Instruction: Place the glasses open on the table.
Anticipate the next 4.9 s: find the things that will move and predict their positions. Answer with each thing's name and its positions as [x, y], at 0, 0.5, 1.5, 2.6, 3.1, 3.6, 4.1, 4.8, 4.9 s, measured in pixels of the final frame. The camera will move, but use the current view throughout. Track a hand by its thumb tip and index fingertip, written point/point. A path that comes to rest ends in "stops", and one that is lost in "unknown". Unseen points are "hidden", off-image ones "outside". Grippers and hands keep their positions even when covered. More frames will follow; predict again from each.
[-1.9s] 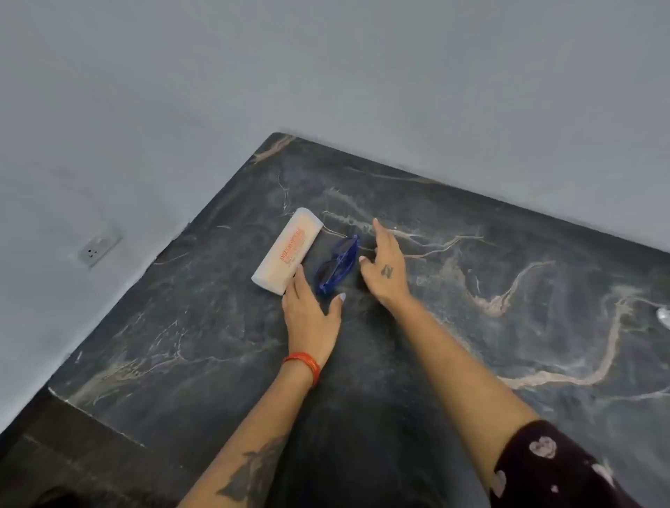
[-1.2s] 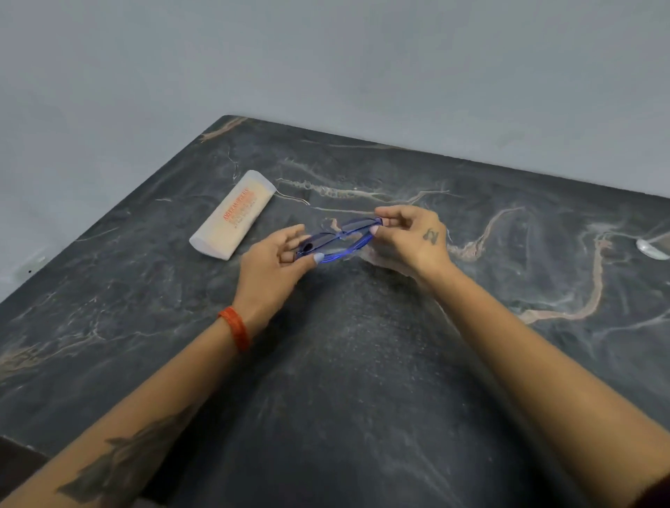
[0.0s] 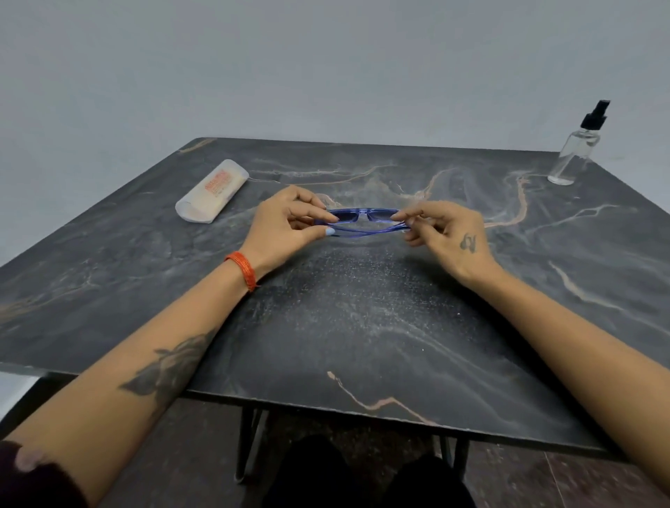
blue-framed sunglasses: [363, 220] [361, 230] [356, 224] [359, 241] stops
left hand: [334, 228]/[335, 207] [334, 230]/[336, 225] [319, 207]/[327, 201] [321, 227]/[323, 215] [321, 233]/[323, 219] [323, 238]/[323, 222] [324, 238]/[322, 223] [292, 237]/[283, 204] [277, 234]/[266, 201]
right hand: [411, 217]/[395, 216] [396, 233]/[392, 224] [394, 224]/[393, 217] [403, 229]/[405, 228] [406, 234]/[410, 230] [405, 235]/[409, 231] [399, 232]/[405, 229] [358, 260]/[364, 256] [323, 263]/[331, 252]

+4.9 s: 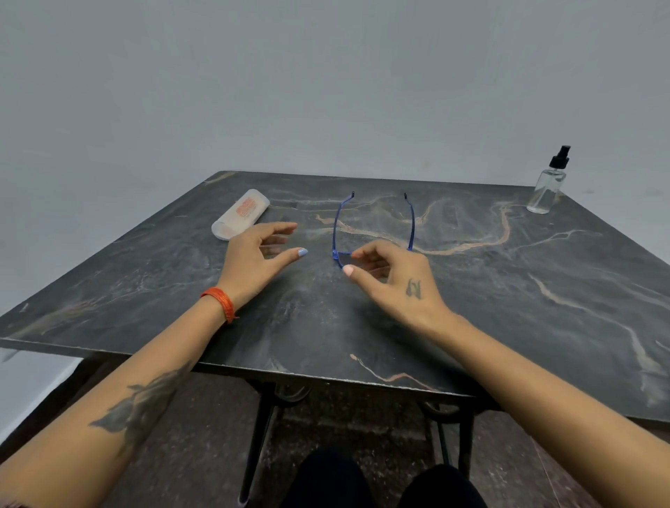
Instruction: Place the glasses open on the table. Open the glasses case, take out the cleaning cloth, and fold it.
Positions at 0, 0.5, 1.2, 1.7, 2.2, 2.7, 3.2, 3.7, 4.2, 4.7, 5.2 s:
translucent white glasses case: [241, 215] [241, 215] [241, 215] [246, 213] [246, 232] [243, 235] [242, 236] [240, 235] [238, 232] [239, 228] [242, 224]
left hand: [306, 247]/[296, 221] [254, 218]/[221, 178] [260, 230]/[216, 191] [250, 234]/[234, 205] [246, 255]/[241, 224] [245, 252]/[241, 224] [243, 250]/[238, 225] [244, 250]/[236, 225] [246, 253]/[219, 207] [245, 252]/[224, 196] [246, 252]/[227, 196]
right hand: [345, 268]/[351, 260] [237, 207]/[252, 185] [236, 188]/[268, 179] [251, 187]/[275, 187] [266, 223]/[290, 201] [248, 247]/[251, 213] [260, 232]/[244, 209] [253, 232]/[242, 213] [259, 217]/[239, 206] [243, 193]/[247, 205] [270, 217]/[269, 216]

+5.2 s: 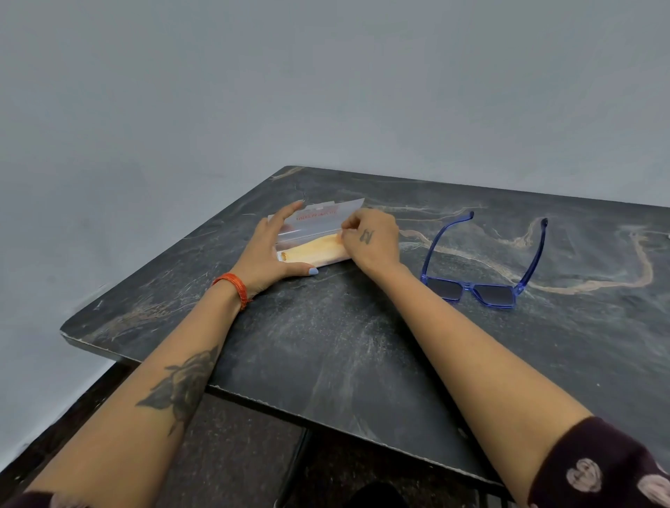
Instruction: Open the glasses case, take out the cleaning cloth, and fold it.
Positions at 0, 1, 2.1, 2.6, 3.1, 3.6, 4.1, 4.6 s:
yellow cleaning cloth: [315, 250] [319, 244] [375, 274] [401, 300] [415, 305] [425, 306] stops
left hand: [323, 268]/[304, 200] [324, 271]/[314, 209] [343, 247]/[341, 230] [395, 279]/[400, 275] [399, 279]/[414, 282] [431, 297]/[421, 277] [381, 267]/[395, 283] [382, 309]/[389, 283]
right hand: [348, 226]/[344, 224] [347, 217]/[341, 210] [384, 247]/[382, 252] [403, 271]/[407, 271] [426, 285]/[425, 278] [448, 282]/[441, 280] [462, 321]/[460, 304] [466, 314]/[460, 302]

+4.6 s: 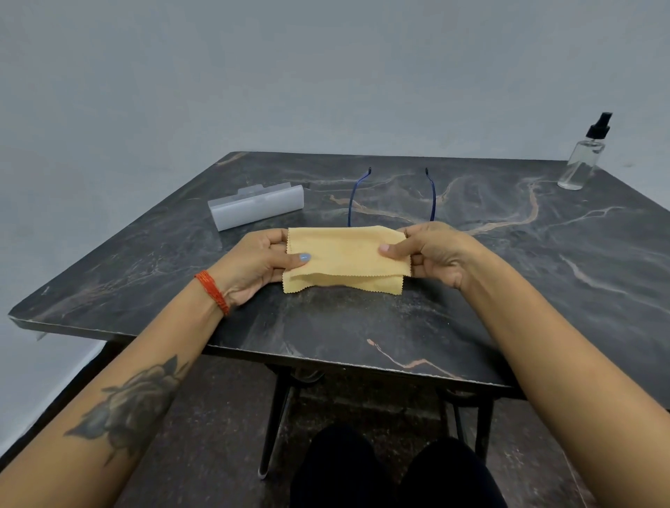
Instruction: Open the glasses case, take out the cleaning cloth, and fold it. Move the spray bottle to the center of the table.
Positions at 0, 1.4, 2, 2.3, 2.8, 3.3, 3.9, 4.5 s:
yellow cleaning cloth: [345, 259] [355, 269] [352, 271] [355, 261] stops
left hand: [309, 260]/[315, 239] [292, 265]/[309, 266] [309, 260]/[314, 251] [309, 247]/[315, 243] [313, 253]/[321, 245] [460, 253]/[463, 228] [562, 225]/[550, 189] [576, 181]/[553, 158]
right hand: [377, 255]/[374, 247] [415, 262]/[398, 262] [388, 273]/[389, 265] [396, 258]/[396, 254] [400, 257]/[401, 251] [489, 245]/[490, 229] [573, 213]/[591, 189] [572, 173]/[617, 154]

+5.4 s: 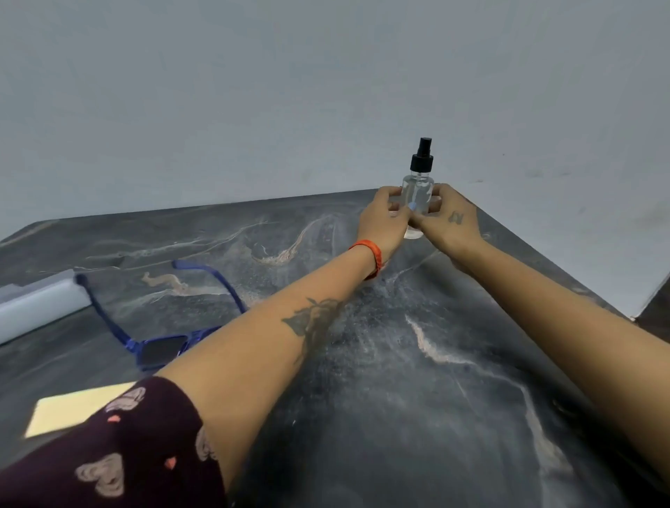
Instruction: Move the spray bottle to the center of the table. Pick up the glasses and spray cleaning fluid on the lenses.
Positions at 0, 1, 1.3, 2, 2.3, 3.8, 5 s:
blue-framed sunglasses: [194, 339] [194, 339] [194, 339] [194, 339] [194, 339] [145, 336] [114, 331]
clear spray bottle with black cap: [418, 193] [297, 331] [284, 339] [231, 386] stops
left hand: [410, 205]/[401, 192] [302, 350]/[286, 303] [287, 361]/[278, 319] [172, 366]/[156, 319] [36, 324]/outside [84, 332]/[86, 302] [51, 364]/[44, 333]
right hand: [400, 206]/[420, 193] [276, 365]/[309, 315] [265, 371]/[297, 322] [246, 370]/[284, 297] [100, 350]/[131, 250] [212, 307]/[200, 286] [166, 373]/[162, 305]

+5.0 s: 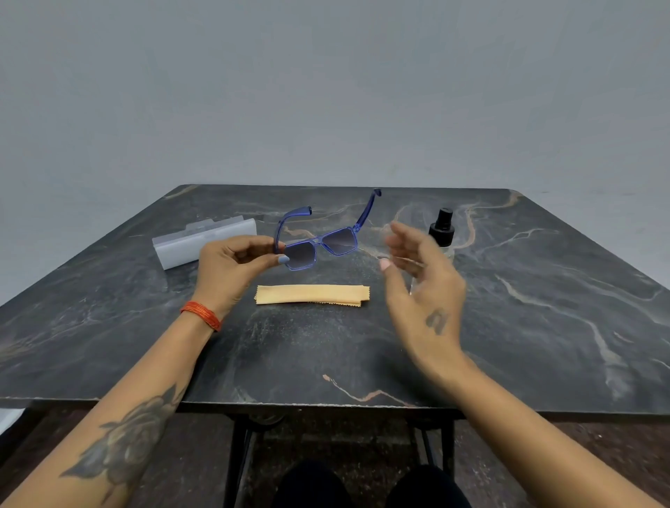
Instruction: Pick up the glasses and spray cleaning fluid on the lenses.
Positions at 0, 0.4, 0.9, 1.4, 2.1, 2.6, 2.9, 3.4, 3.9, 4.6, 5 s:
clear spray bottle with black cap: [443, 252] [443, 252] [414, 266] [343, 273] [347, 270] [375, 260] [376, 260] [405, 242] [431, 254] stops
right hand: [385, 259]/[393, 219] [404, 268]/[463, 194] [401, 274]/[417, 189] [333, 282]/[316, 212] [337, 277]/[326, 213] [367, 267]/[363, 205] [367, 264]/[368, 200] [382, 235]/[409, 201] [401, 242]/[430, 224] [415, 228]/[471, 188] [324, 255]/[326, 237]

